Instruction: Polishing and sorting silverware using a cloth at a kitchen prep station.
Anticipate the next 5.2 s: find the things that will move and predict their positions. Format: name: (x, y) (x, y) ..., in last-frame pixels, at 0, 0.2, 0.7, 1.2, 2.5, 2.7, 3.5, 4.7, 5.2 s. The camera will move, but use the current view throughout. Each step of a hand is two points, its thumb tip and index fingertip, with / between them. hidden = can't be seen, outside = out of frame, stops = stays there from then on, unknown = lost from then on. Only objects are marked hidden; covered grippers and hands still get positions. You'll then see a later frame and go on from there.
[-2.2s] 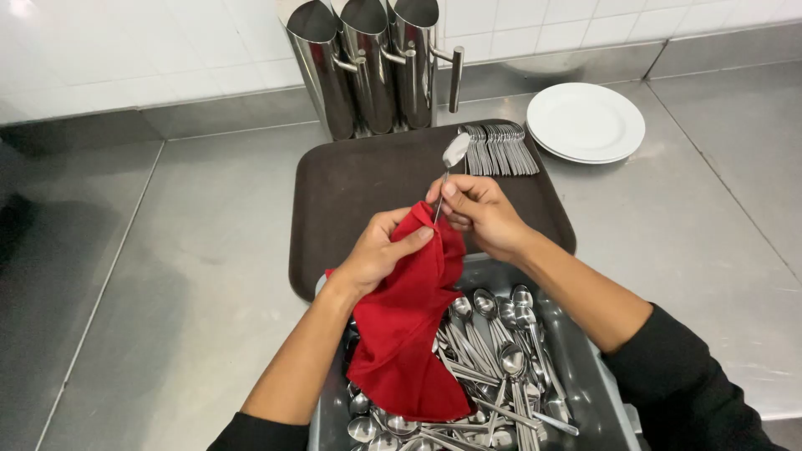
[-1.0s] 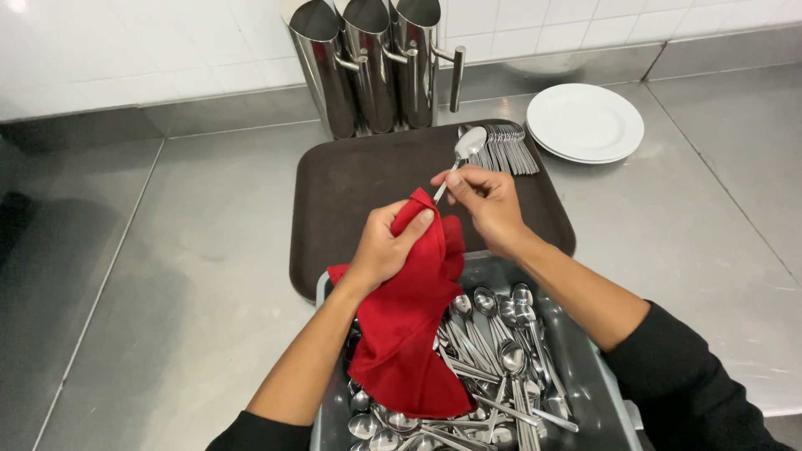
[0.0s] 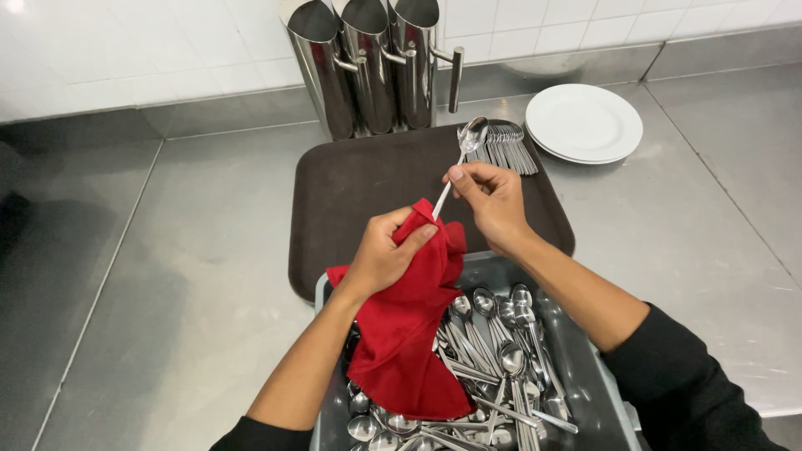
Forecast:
small steel spoon: (456, 169) (453, 175) (450, 173) (456, 159) (463, 150) stops
left hand: (439, 221)/(424, 240) (388, 194)/(386, 214) (372, 190)/(372, 212) (379, 192)/(377, 211) (388, 200)/(380, 224) (388, 198)/(379, 222) (387, 203)/(380, 224) (394, 209)/(387, 230) (395, 210)/(389, 230)
right hand: (450, 166)/(442, 182) (446, 169)/(448, 190) (448, 174)/(430, 174) (450, 161)/(451, 162) (460, 152)/(465, 149) stops

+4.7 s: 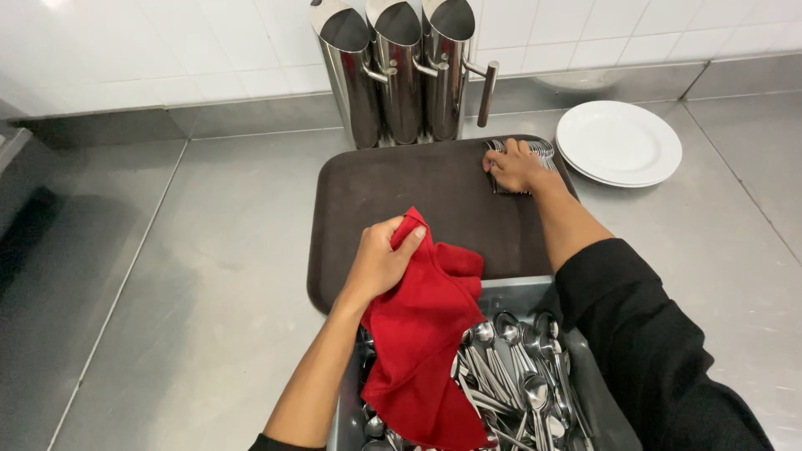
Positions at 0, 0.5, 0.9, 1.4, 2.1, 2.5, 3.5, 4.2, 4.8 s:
small steel spoon: hidden hidden hidden hidden hidden (524, 347) (470, 241) (458, 248) (458, 245)
left hand: (424, 231)/(415, 252) (425, 231)/(417, 252) (425, 232)/(416, 252) (413, 214)/(409, 239) (407, 221)/(422, 220) (401, 216)/(411, 245) (444, 241)/(452, 234) (449, 255)/(417, 262) (444, 245)/(421, 259)
right hand: (492, 166)/(489, 170) (487, 171)/(487, 165) (485, 171)/(484, 159) (507, 94)/(501, 83) (533, 438)/(527, 424) (525, 373)/(528, 369) (451, 249)/(459, 235) (465, 245)/(461, 251) (467, 241)/(464, 248)

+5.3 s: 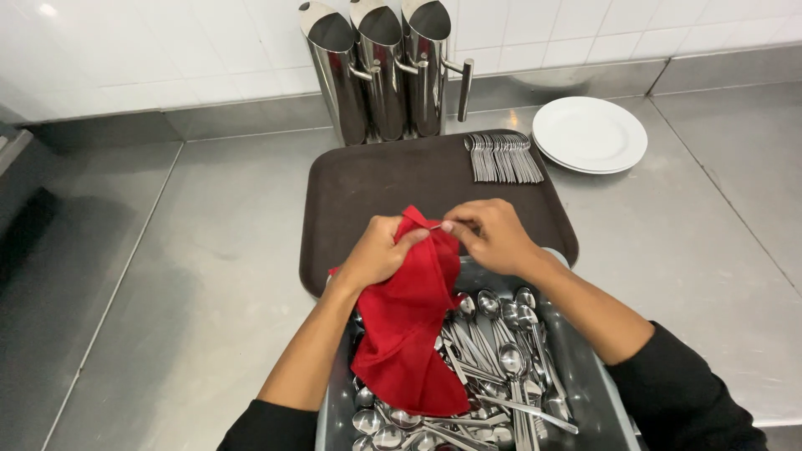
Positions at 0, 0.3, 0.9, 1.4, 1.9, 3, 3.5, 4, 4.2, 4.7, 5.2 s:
red cloth: (406, 312) (404, 302) (403, 301) (402, 302) (403, 306) (405, 308) (408, 302) (407, 296) (406, 304) (402, 294) (406, 306)
small steel spoon: (439, 227) (434, 213) (433, 216) (434, 219) (434, 223) (436, 222) (445, 202) (437, 205) (437, 219) (423, 226) (422, 217)
left hand: (431, 231)/(412, 250) (407, 206)/(391, 222) (398, 200)/(385, 223) (419, 213)/(390, 225) (428, 224)/(405, 231) (414, 220)/(423, 220) (397, 208)/(398, 222) (392, 194)/(386, 209) (421, 217)/(412, 228) (378, 186)/(374, 208) (427, 218)/(408, 236)
right hand: (446, 219)/(442, 225) (446, 216)/(438, 223) (447, 218)/(435, 222) (445, 218)/(434, 224) (445, 219)/(438, 228) (445, 221)/(446, 233) (458, 203)/(453, 216) (452, 208)/(446, 221) (447, 217)/(445, 229) (432, 235)/(444, 252) (436, 242)/(452, 260)

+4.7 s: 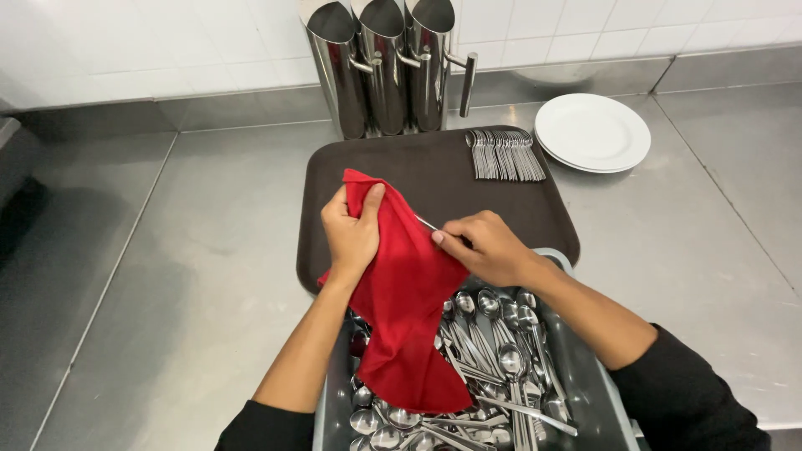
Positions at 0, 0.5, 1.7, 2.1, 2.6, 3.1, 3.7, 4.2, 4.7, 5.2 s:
red cloth: (405, 294) (408, 307) (408, 303) (409, 305) (409, 306) (407, 302) (406, 311) (407, 310) (411, 309) (411, 316)
small steel spoon: (427, 225) (426, 215) (430, 214) (428, 213) (407, 192) (415, 216) (436, 207) (428, 195) (430, 185) (457, 203)
left hand: (381, 184)/(377, 206) (431, 217)/(412, 235) (429, 212)/(412, 224) (436, 208)/(419, 220) (432, 208)/(413, 223) (414, 203)/(401, 219) (453, 237)/(434, 237) (446, 230)/(430, 232) (451, 224)/(430, 235) (452, 242)/(439, 251)
right hand: (437, 234)/(448, 252) (440, 242)/(455, 260) (434, 256)/(452, 268) (445, 256)/(456, 268) (439, 245)/(444, 263) (435, 260)/(449, 273) (448, 249)/(459, 263) (454, 246)/(463, 259) (449, 239)/(447, 252) (448, 212)/(445, 212)

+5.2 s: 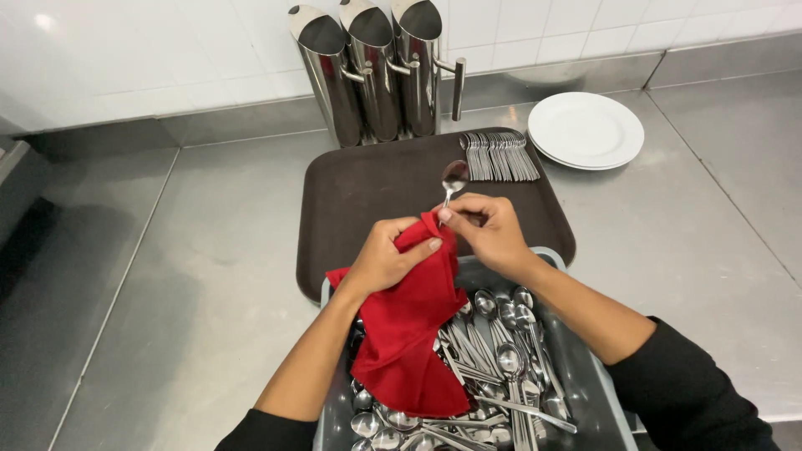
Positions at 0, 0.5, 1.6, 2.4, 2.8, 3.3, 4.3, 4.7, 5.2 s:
small steel spoon: (446, 204) (447, 201) (467, 185) (451, 196) (448, 199) (456, 202) (486, 158) (468, 154) (466, 157)
left hand: (442, 243)/(430, 252) (437, 234)/(420, 248) (443, 240)/(432, 242) (441, 236)/(433, 243) (439, 237)/(431, 253) (409, 212)/(404, 240) (393, 205)/(390, 232) (396, 209)/(389, 237) (396, 212)/(386, 239)
right hand: (438, 214)/(434, 213) (437, 208)/(435, 210) (455, 188)/(455, 196) (441, 201)/(438, 207) (440, 206)/(438, 209) (448, 196)/(446, 196) (482, 152)/(486, 156) (471, 152)/(476, 153) (462, 160)/(463, 152)

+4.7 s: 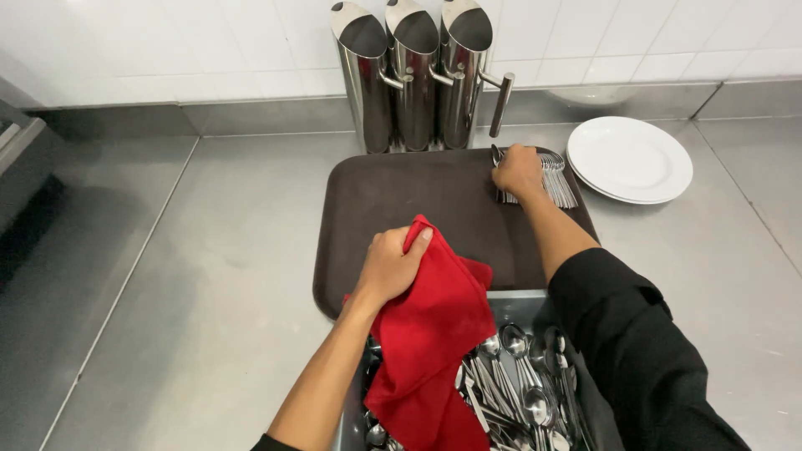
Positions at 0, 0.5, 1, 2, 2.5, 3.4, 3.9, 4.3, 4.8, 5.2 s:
small steel spoon: hidden hidden hidden hidden (513, 326) (466, 248) (451, 246) (456, 251) (453, 244) (455, 237)
left hand: (427, 230)/(416, 259) (428, 234)/(414, 262) (426, 235)/(412, 262) (404, 221)/(425, 224) (397, 217)/(423, 243) (413, 224)/(439, 219) (412, 218)/(408, 241) (439, 253)/(418, 256) (434, 243)/(431, 244) (406, 217)/(415, 221)
right hand: (504, 171)/(508, 172) (493, 178)/(494, 169) (501, 159)/(498, 155) (534, 431)/(519, 397) (513, 304)/(508, 295) (458, 234)/(448, 211) (449, 254)/(447, 228) (453, 249)/(453, 256) (457, 243)/(455, 247) (458, 239)/(457, 245)

